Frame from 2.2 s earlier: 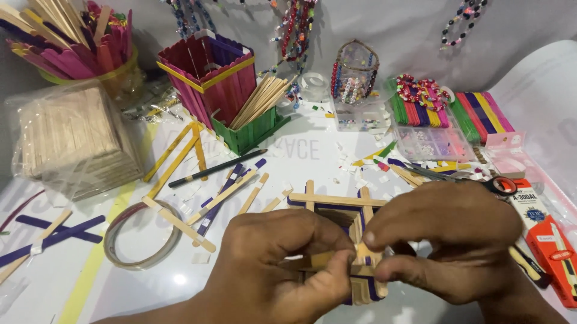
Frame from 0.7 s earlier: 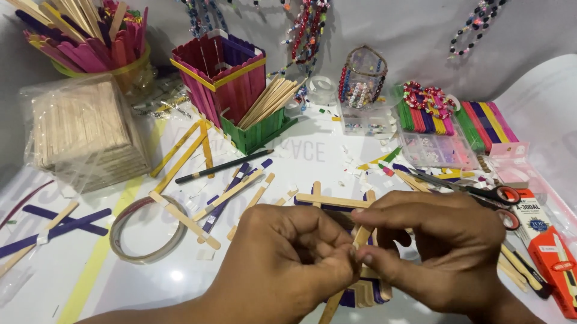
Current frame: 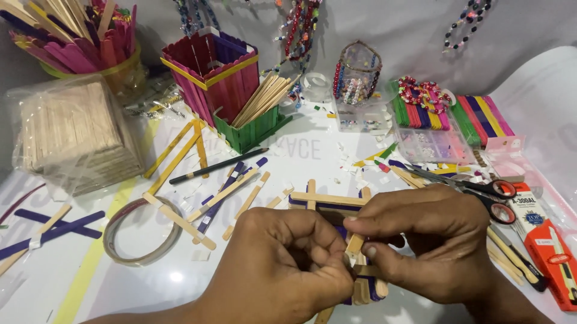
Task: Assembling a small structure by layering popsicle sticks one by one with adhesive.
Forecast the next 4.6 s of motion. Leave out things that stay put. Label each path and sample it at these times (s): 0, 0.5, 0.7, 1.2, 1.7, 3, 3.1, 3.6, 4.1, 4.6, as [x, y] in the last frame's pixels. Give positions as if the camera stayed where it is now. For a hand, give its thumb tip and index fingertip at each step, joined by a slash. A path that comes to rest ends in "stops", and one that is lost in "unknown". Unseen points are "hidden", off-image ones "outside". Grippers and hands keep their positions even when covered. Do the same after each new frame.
plain wooden popsicle stick: [341, 279] [346, 255] [337, 268] [330, 297] [340, 308] [359, 257] [359, 258] [355, 246] [369, 235] [348, 236]
left hand: [336, 262]/[341, 268] [349, 248]/[358, 253] [345, 247]/[349, 260] [361, 277]/[353, 288] [362, 289]/[371, 296] [351, 262]/[334, 273] [350, 261]/[339, 272] [368, 258]/[370, 230] [358, 249]/[360, 232] [341, 248]/[340, 237]
right hand: [360, 251]/[353, 224] [374, 237]/[371, 219] [376, 245]/[374, 225] [377, 271]/[377, 264] [386, 276]/[379, 270] [367, 256]/[362, 232] [366, 252]/[361, 231] [380, 228]/[379, 221] [383, 228]/[397, 233] [358, 237]/[372, 243]

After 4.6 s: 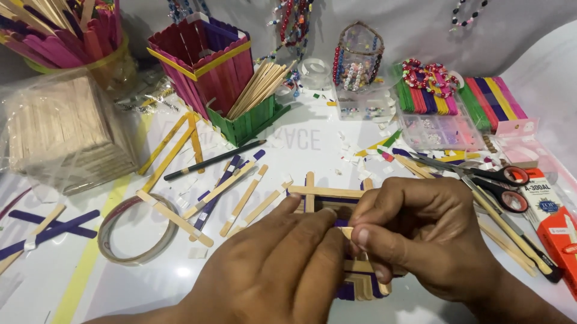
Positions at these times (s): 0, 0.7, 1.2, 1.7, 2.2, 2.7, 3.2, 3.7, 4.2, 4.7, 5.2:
plain wooden popsicle stick: [345, 233] [344, 239] [332, 280] [333, 274] [345, 188] [345, 190] [345, 187] [346, 173] [353, 187] [385, 151] [375, 153]
purple and plain popsicle stick box: [341, 238] [341, 238] [341, 238] [341, 238] [341, 238] [341, 238] [341, 238] [341, 238] [341, 238] [341, 238] [307, 239]
left hand: [338, 248]/[337, 235] [334, 248]/[327, 250] [350, 243]/[338, 252] [321, 231]/[321, 231] [199, 223]/[217, 233] [240, 232]/[234, 230] [290, 202]/[297, 169] [279, 175]/[286, 177] [290, 178]/[275, 199] [334, 284]/[267, 201] [284, 199]/[297, 191]
right hand: [357, 235]/[372, 239] [355, 232]/[352, 224] [368, 231]/[360, 219] [392, 264]/[395, 252] [401, 195]/[422, 196] [397, 197]/[408, 197] [399, 190]/[403, 189] [398, 186]/[409, 176] [398, 192]/[398, 172] [437, 143]/[437, 135] [425, 167]/[425, 150]

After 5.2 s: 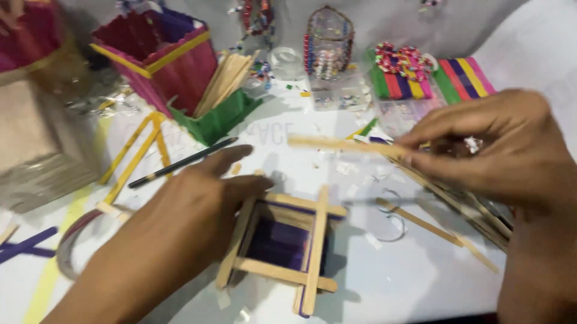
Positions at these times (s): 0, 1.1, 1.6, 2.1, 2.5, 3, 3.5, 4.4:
plain wooden popsicle stick: [350, 146] [299, 206] [302, 204] [298, 207] [300, 206] [300, 206] [304, 207] [276, 208]
left hand: [256, 202]/[271, 192] [246, 207]/[221, 230] [245, 205]/[222, 228] [243, 210]/[243, 219] [248, 214]/[233, 233] [247, 212]/[218, 233] [235, 225]/[208, 227] [245, 212]/[220, 227]
right hand: [401, 159]/[399, 140] [339, 210]/[343, 207] [340, 209]/[345, 209] [367, 204]/[350, 186] [346, 208]/[348, 206] [343, 207]/[345, 208] [354, 211]/[344, 197] [290, 227]/[280, 214]

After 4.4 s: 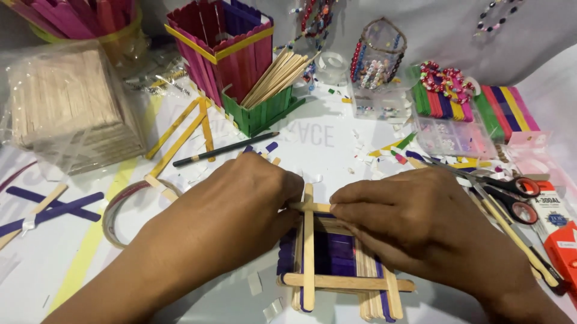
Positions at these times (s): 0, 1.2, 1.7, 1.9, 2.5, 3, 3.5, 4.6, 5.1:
plain wooden popsicle stick: [320, 208] [344, 209] [345, 209] [353, 199] stops
plain wooden popsicle stick: [250, 163] [250, 163] [250, 163] [250, 163] [250, 163] [249, 166] hidden [385, 241] [394, 275]
left hand: [292, 207]/[267, 218] [279, 208]/[270, 223] [287, 209]/[286, 205] [232, 153]/[241, 178] [205, 175]/[218, 179] [209, 176]/[221, 181] [346, 202]/[328, 208] [372, 246]/[370, 249] [378, 248]/[369, 252]
right hand: [342, 227]/[331, 213] [394, 216]/[391, 212] [396, 222]/[405, 223] [397, 207]/[404, 208] [405, 177]/[406, 177] [403, 190]/[410, 190] [407, 230]/[409, 169] [384, 234]/[380, 213] [390, 227]/[392, 233]

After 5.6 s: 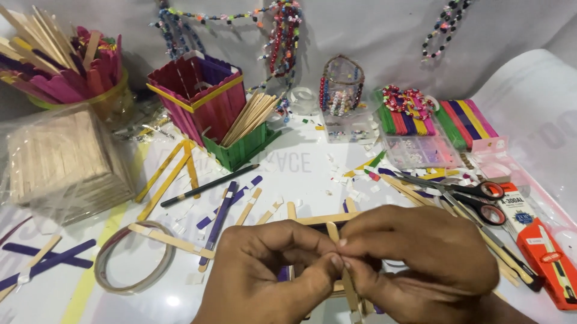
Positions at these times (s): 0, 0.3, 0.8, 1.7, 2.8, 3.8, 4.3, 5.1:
plain wooden popsicle stick: [346, 277] [339, 279] [336, 285] [377, 230] [351, 214] [332, 225] [332, 233] [339, 230]
left hand: [343, 260]/[345, 259] [339, 275]/[338, 275] [346, 285]/[335, 228] [330, 277]/[343, 268] [339, 249]/[357, 238] [341, 268]/[350, 253] [337, 267]/[335, 263] [341, 269]/[349, 263]
right hand: [341, 260]/[341, 250] [343, 282]/[344, 260] [359, 260]/[349, 234] [419, 196]/[420, 187] [343, 262]/[360, 263] [352, 293]/[343, 284] [352, 286]/[340, 276] [353, 300]/[346, 285]

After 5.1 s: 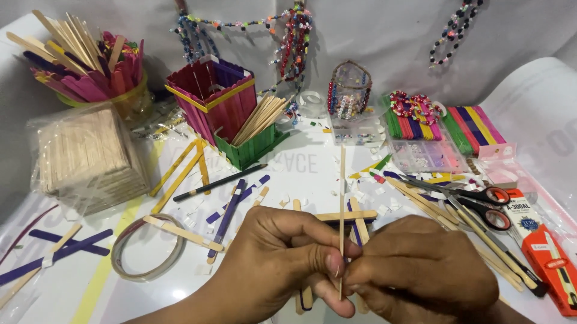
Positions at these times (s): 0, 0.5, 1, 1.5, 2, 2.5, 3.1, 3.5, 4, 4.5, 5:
plain wooden popsicle stick: [342, 221] [347, 226] [320, 216] [318, 188] [316, 198] [311, 220] [313, 227] [310, 216] [322, 236] [319, 220] [318, 224]
left hand: [344, 261]/[351, 257] [348, 262]/[359, 253] [339, 248]/[338, 246] [282, 221]/[291, 238] [324, 224]/[331, 222] [322, 228]/[335, 229] [326, 237]/[343, 230] [324, 224]/[341, 229] [335, 247]/[349, 227] [326, 224]/[344, 233] [334, 234]/[346, 238]
right hand: [354, 287]/[348, 274] [357, 283]/[351, 271] [394, 266]/[386, 264] [363, 226]/[372, 228] [354, 220]/[360, 221] [339, 244]/[348, 232] [349, 242]/[349, 236] [349, 241]/[350, 237] [346, 251]/[359, 255] [344, 251]/[355, 253] [343, 263]/[347, 256]

